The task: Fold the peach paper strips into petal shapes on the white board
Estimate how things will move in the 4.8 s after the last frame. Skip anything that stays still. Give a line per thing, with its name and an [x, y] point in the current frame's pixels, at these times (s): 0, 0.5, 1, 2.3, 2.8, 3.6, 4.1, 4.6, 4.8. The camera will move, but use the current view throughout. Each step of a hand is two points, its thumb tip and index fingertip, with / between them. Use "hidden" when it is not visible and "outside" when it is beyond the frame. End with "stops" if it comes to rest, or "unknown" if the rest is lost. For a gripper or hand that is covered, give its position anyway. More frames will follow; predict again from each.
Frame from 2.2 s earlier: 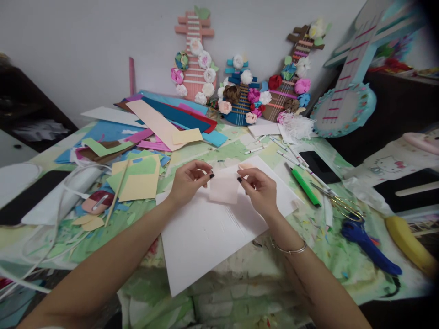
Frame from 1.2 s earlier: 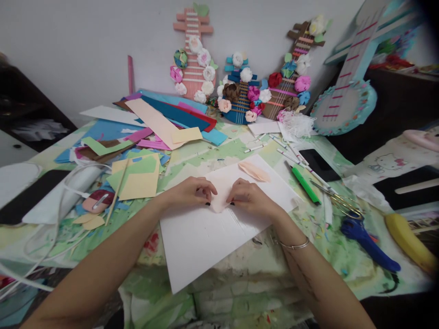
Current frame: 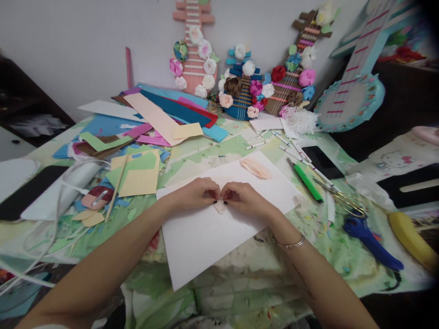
left hand: [213, 199]/[219, 202] [216, 202]/[223, 209] [213, 216]/[221, 206] [211, 221]/[219, 208] [210, 223]/[221, 209] [212, 209]/[216, 210] [218, 212]/[220, 213] [217, 211]/[219, 211] [217, 211]/[220, 209]
right hand: [228, 200]/[223, 199] [228, 201]/[221, 205] [229, 201]/[221, 205] [229, 201]/[217, 203] [229, 202]/[219, 206] [233, 203]/[222, 207] [232, 206]/[225, 211] [227, 207]/[227, 210] [227, 207]/[228, 209]

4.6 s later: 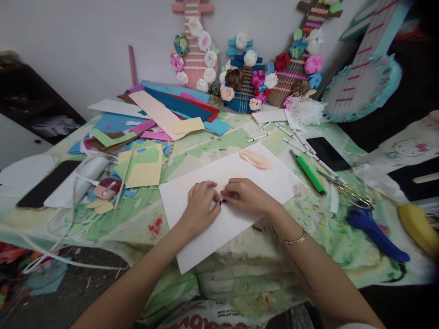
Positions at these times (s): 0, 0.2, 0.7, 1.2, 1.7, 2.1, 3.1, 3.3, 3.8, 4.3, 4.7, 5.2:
pale peach crepe paper piece: [220, 196] [220, 196] [222, 195] [223, 195] [227, 195] [228, 195] [226, 199] [226, 201] [232, 198] [232, 196] stops
left hand: [217, 201]/[218, 202] [216, 201]/[219, 200] [222, 222]/[227, 205] [222, 223]/[225, 204] [222, 222]/[229, 202] [222, 222]/[229, 202] [219, 227]/[225, 207] [220, 230]/[226, 207] [215, 215]/[224, 197] [244, 229]/[240, 219] [253, 225]/[245, 217] [222, 212]/[228, 199]
right hand: [226, 198]/[227, 201] [226, 197]/[227, 200] [226, 196]/[229, 199] [229, 197]/[224, 189] [234, 197]/[238, 197] [242, 198]/[245, 199] [227, 192]/[217, 193] [226, 193]/[215, 193] [241, 178]/[229, 171] [239, 188]/[238, 188] [239, 188]/[236, 187] [236, 186]/[231, 182]

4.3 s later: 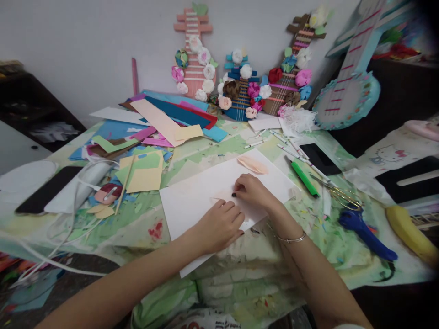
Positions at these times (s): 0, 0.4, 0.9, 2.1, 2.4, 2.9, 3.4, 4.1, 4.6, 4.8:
pale peach crepe paper piece: [230, 200] [228, 200] [229, 197] [218, 199] [217, 205] [214, 209] [212, 214] [215, 204] [214, 212] [214, 216]
left hand: [242, 232]/[239, 222] [251, 228]/[243, 221] [221, 215]/[227, 202] [215, 207]/[220, 205] [209, 216]/[215, 218] [203, 212]/[207, 221] [210, 211]/[212, 207] [204, 206]/[209, 210] [204, 217]/[208, 225] [207, 213]/[213, 217]
right hand: [237, 192]/[236, 192] [237, 192]/[234, 191] [234, 190]/[229, 187] [229, 213]/[224, 205] [230, 218]/[225, 218] [230, 212]/[222, 219] [220, 212]/[217, 206] [229, 210]/[225, 213] [229, 218]/[222, 217] [227, 215]/[217, 210]

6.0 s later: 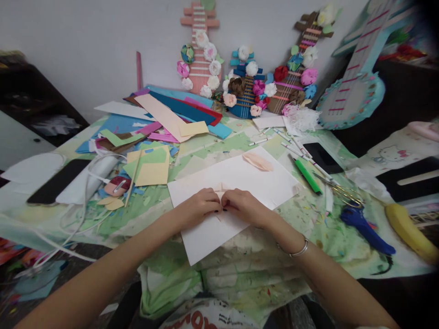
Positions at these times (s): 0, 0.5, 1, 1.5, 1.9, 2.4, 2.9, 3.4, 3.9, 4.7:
left hand: [218, 208]/[223, 214] [219, 219]/[220, 217] [214, 221]/[223, 215] [210, 225]/[222, 214] [206, 222]/[222, 213] [205, 218]/[221, 211] [207, 232]/[216, 215] [209, 236]/[218, 215] [209, 230]/[216, 209] [221, 246]/[227, 217]
right hand: [227, 205]/[223, 208] [230, 210]/[225, 200] [234, 205]/[234, 195] [232, 223]/[221, 219] [229, 230]/[218, 222] [228, 231]/[218, 224] [226, 231]/[218, 225] [226, 232]/[218, 226] [227, 231]/[219, 225] [241, 219]/[231, 210]

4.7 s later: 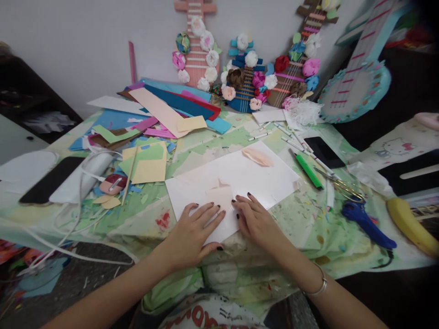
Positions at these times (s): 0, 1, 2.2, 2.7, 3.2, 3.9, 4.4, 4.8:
left hand: [221, 243]/[226, 214] [221, 203]/[223, 205] [214, 204]/[216, 206] [211, 203]/[212, 206] [209, 202]/[210, 204] [209, 200]/[216, 200] [210, 215]/[218, 205] [210, 215]/[220, 205]
right hand: [241, 216]/[231, 206] [228, 206]/[220, 202] [238, 205]/[232, 206] [238, 204]/[233, 205] [235, 202]/[236, 205] [236, 201]/[230, 201] [233, 214]/[227, 205] [235, 216]/[227, 208]

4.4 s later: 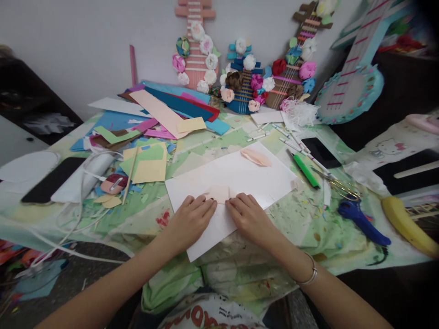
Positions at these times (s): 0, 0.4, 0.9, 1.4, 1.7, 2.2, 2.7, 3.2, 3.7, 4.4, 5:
pale peach crepe paper piece: [219, 195] [220, 196] [219, 196] [221, 197] [221, 197] [219, 204] [211, 205] [228, 215] [226, 222] [224, 217] [223, 201]
white board: [222, 207] [222, 207] [222, 207] [222, 207] [222, 207] [222, 207] [230, 182] [228, 191] [229, 190] stops
left hand: [210, 214]/[217, 204] [210, 214]/[220, 204] [207, 214]/[212, 204] [206, 214]/[211, 205] [203, 214]/[208, 203] [215, 199]/[213, 187] [223, 184]/[228, 163] [221, 240]/[223, 224] [216, 239]/[220, 237] [219, 239]/[217, 225] [211, 202]/[215, 205]
right hand: [232, 212]/[226, 204] [234, 214]/[226, 207] [236, 214]/[227, 207] [241, 216]/[234, 207] [240, 218]/[233, 207] [221, 243]/[211, 225] [239, 201]/[224, 194] [238, 229]/[237, 220] [240, 230]/[234, 228] [237, 223]/[234, 225] [238, 205]/[234, 201]

